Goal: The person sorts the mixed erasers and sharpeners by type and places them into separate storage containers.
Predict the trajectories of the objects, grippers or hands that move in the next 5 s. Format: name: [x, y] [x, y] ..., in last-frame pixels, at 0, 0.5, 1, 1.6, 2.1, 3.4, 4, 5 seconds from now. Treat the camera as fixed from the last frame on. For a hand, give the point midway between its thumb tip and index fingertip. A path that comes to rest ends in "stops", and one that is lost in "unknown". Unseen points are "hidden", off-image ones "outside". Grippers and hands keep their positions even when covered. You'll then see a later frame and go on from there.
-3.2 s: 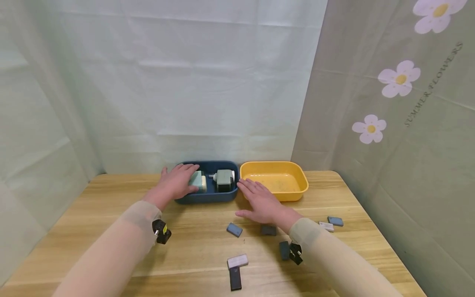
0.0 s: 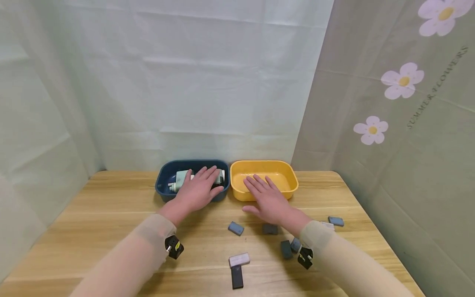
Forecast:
left hand: [213, 180] [226, 179] [229, 177] [230, 179] unknown
right hand: [236, 194] [250, 194] [267, 194] [286, 196] [296, 201] [319, 213] [329, 222] [332, 224]

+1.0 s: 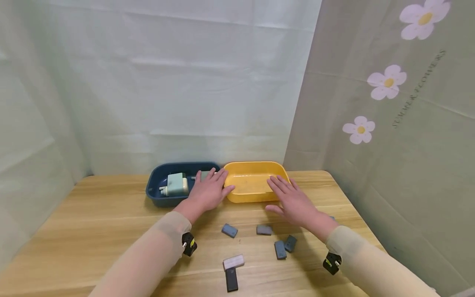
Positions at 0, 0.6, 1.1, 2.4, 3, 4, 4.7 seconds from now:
right hand: [260, 194] [279, 196] [289, 200] [311, 212] [321, 221] stops

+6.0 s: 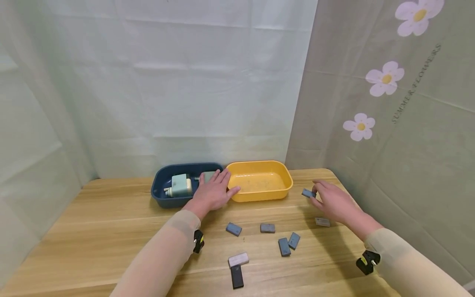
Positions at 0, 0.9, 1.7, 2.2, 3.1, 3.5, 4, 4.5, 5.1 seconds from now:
blue-gray eraser: [309, 194] [289, 182] [279, 176] [275, 174] [271, 185] stops
right hand: [305, 198] [286, 185] [275, 178] [272, 177] [268, 173] [270, 171] [273, 172] [278, 177] [293, 183]

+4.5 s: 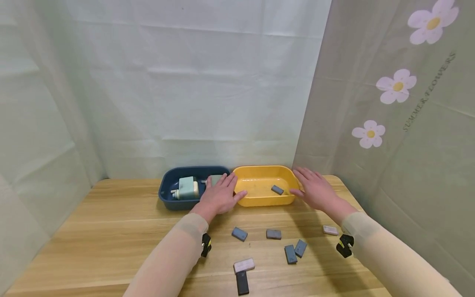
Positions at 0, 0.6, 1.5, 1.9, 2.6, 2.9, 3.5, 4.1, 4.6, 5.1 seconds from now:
right hand: [285, 182] [300, 189] [319, 205] [322, 212] [324, 225] [325, 228] [324, 231] [324, 233] [324, 233] [324, 228]

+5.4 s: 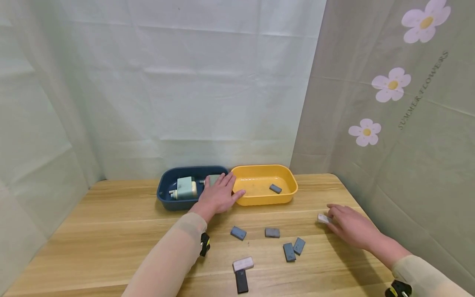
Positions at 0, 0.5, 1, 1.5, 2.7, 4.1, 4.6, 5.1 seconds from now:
white eraser: [324, 219] [321, 212] [314, 204] [309, 197] [292, 182] [285, 172] stops
right hand: [321, 223] [318, 216] [311, 208] [305, 201] [289, 186] [282, 176] stops

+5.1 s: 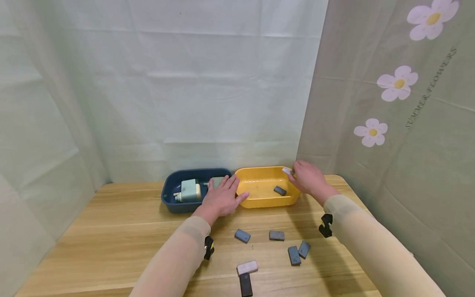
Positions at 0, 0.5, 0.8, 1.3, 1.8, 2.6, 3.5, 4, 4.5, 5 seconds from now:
white eraser: [287, 171] [286, 171] [285, 171] [283, 184] stops
right hand: [284, 175] [283, 176] [282, 176] [280, 174] [281, 175] [287, 185] [293, 202] [296, 210] [298, 220] [296, 230]

